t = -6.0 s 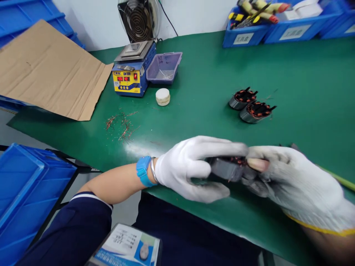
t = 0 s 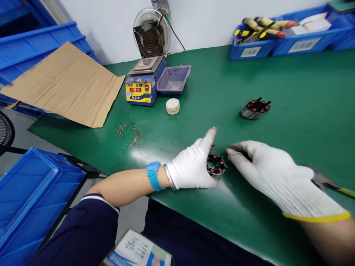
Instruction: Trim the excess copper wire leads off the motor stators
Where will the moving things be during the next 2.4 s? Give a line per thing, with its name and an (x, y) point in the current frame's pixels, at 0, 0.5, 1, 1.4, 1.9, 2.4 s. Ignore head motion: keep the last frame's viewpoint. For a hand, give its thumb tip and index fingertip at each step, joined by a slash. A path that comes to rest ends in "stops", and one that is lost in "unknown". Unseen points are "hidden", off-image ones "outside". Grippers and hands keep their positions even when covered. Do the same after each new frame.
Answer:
copper-wound motor stator: (215, 166) (218, 170) (217, 171) (216, 172) (215, 170) (214, 175)
left hand: (217, 176)/(214, 127) (217, 183)/(226, 133) (218, 181)/(225, 138) (218, 155)/(210, 153) (194, 152)/(191, 151) (219, 185)/(220, 174)

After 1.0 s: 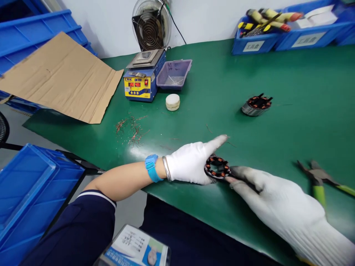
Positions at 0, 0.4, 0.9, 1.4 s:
left hand: (217, 178)/(226, 135) (219, 152)/(210, 150) (195, 149)/(191, 148) (218, 182)/(219, 171)

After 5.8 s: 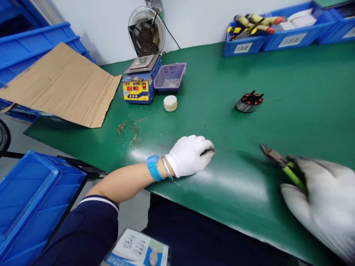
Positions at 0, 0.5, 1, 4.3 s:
copper-wound motor stator: (206, 154) (206, 154) (195, 157) hidden
copper-wound motor stator: hidden hidden (249, 122) (205, 153)
green-handled cutting pliers: hidden (233, 187) (233, 181) (254, 195)
left hand: (212, 152)/(209, 153) (213, 153)/(211, 152) (207, 140)/(205, 138) (212, 169)/(208, 132)

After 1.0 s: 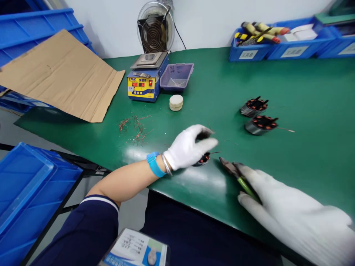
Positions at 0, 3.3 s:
copper-wound motor stator: (261, 125) (211, 154)
green-handled cutting pliers: (242, 182) (263, 197)
left hand: (216, 140)/(212, 139) (217, 169)/(214, 133)

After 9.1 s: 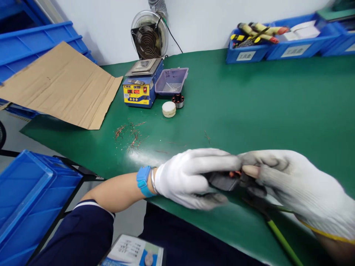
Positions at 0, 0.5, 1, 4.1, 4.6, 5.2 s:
copper-wound motor stator: (224, 177) (207, 161) (210, 167) (206, 162) (207, 163) (191, 163)
green-handled cutting pliers: (272, 218) (272, 218) (272, 218) hidden hidden (227, 192)
left hand: (224, 196)/(212, 183) (221, 181)/(218, 150) (223, 185)/(221, 155) (213, 163)/(212, 163) (214, 163)/(214, 164) (194, 137)/(197, 132)
right hand: (236, 167)/(243, 180) (233, 164)/(227, 158) (221, 175)/(228, 182) unknown

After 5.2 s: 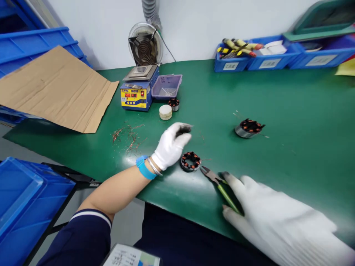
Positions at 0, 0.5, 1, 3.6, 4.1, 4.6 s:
copper-wound motor stator: (190, 162) (257, 159) hidden hidden hidden hidden
green-handled cutting pliers: (223, 188) (217, 181) (217, 181) hidden hidden hidden
brown cardboard sheet: (60, 92) (60, 92) (60, 92) (58, 100) (73, 95) (80, 96)
left hand: (191, 137)/(193, 133) (187, 126)/(184, 126) (195, 130)/(190, 130) (110, 136)/(97, 132) (127, 131)/(120, 119) (141, 139)/(138, 123)
right hand: (226, 199)/(226, 179) (246, 162)/(255, 144) unknown

